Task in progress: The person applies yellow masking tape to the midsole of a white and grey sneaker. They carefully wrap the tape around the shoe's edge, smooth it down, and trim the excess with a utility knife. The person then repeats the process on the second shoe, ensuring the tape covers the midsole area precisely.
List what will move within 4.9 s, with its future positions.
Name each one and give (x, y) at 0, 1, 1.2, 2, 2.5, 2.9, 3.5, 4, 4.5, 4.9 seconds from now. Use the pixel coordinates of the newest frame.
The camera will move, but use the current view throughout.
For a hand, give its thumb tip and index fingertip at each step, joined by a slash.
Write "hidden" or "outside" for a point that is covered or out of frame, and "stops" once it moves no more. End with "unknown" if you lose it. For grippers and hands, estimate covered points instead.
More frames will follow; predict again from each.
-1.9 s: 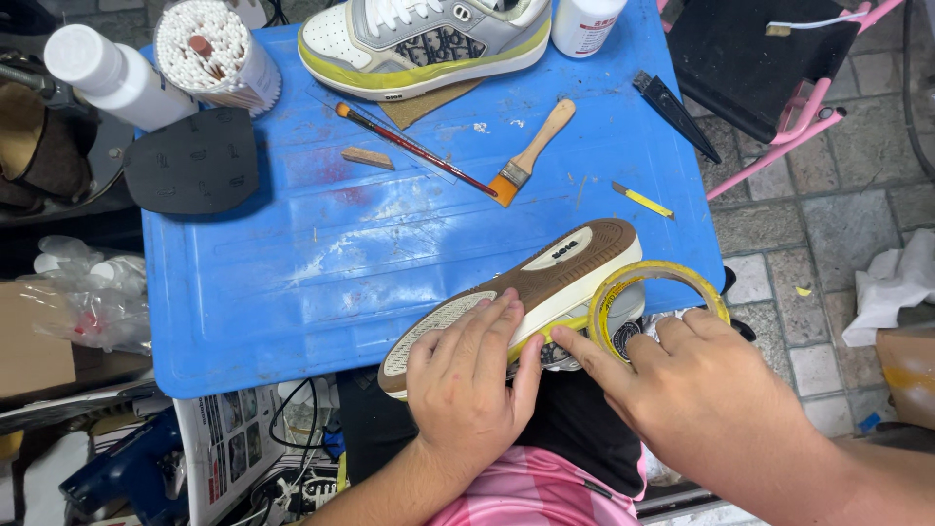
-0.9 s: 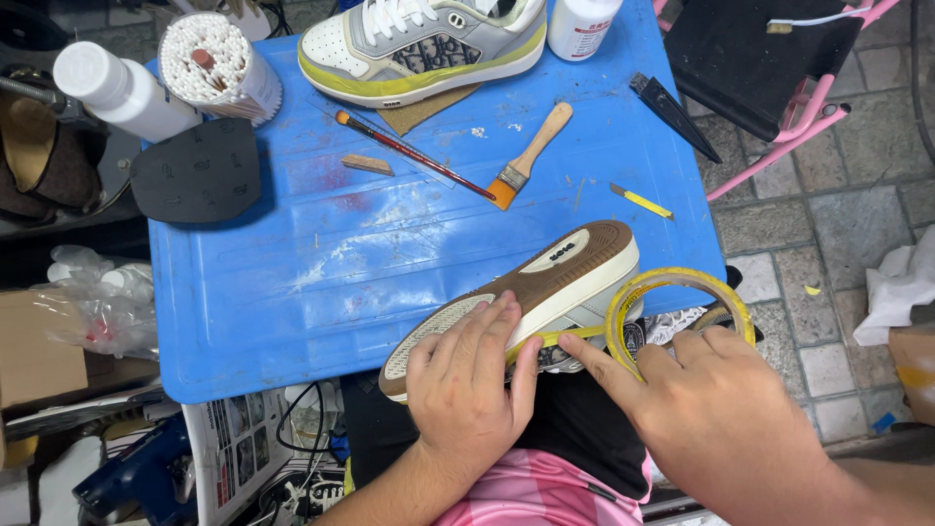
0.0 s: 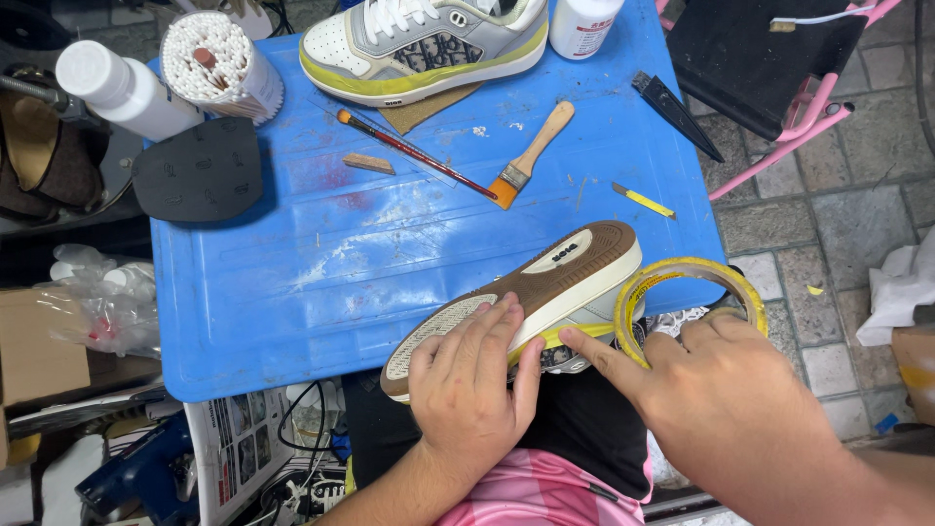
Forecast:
white and grey sneaker with brown sole: (517, 311) (515, 308) (514, 306) (511, 323) (515, 330) (517, 329) (517, 331) (515, 331) (513, 333) (513, 325)
yellow masking tape roll: (691, 317) (691, 298) (686, 295) (681, 330) (683, 367) (690, 366) (704, 367) (708, 360) (701, 359) (696, 345)
left hand: (534, 338)/(513, 306) (532, 333)/(513, 303) (530, 326)/(510, 300) (556, 338)/(531, 283) (552, 362)/(528, 313) (553, 359)/(530, 315) (554, 358)/(531, 314) (552, 356)/(529, 312) (556, 364)/(535, 320) (576, 339)/(571, 300)
right hand: (668, 388)/(584, 330) (657, 365)/(579, 314) (648, 355)/(575, 311) (629, 400)/(598, 338) (650, 423)/(596, 355) (657, 423)/(596, 348) (664, 425)/(592, 346) (669, 415)/(592, 343) (648, 410)/(593, 354) (655, 406)/(624, 339)

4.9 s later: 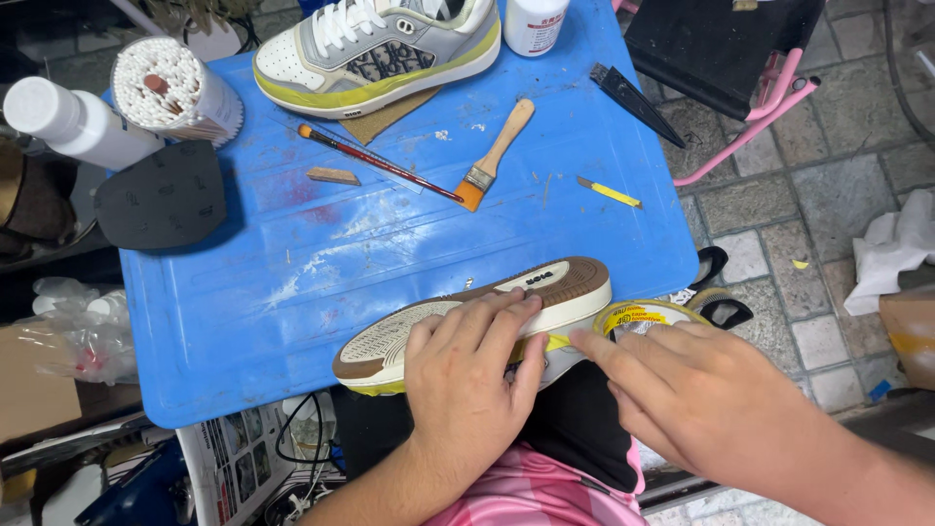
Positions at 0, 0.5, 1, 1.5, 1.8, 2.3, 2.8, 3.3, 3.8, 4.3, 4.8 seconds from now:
white and grey sneaker with brown sole: (476, 329) (477, 329) (478, 329) (477, 329) (477, 327) (487, 328) (498, 327) (490, 329) (493, 327) (481, 346) (550, 410)
yellow masking tape roll: (654, 335) (667, 328) (674, 326) (679, 318) (680, 311) (684, 301) (694, 301) (688, 297) (685, 293) (678, 335) (562, 389)
left hand: (539, 337)/(530, 299) (538, 338)/(529, 302) (539, 340)/(529, 301) (538, 338)/(529, 303) (539, 336)/(529, 301) (566, 328)/(543, 296) (566, 326)/(545, 295) (561, 327)/(538, 298) (549, 337)/(541, 295) (574, 384)/(572, 277) (583, 448)/(499, 353)
right hand: (621, 398)/(584, 335) (627, 405)/(577, 336) (625, 400)/(579, 338) (632, 385)/(582, 332) (633, 376)/(579, 331) (634, 369)/(589, 327) (675, 360)/(600, 309) (661, 358)/(599, 314) (639, 351)/(606, 315) (650, 363)/(612, 272) (561, 342)/(560, 327)

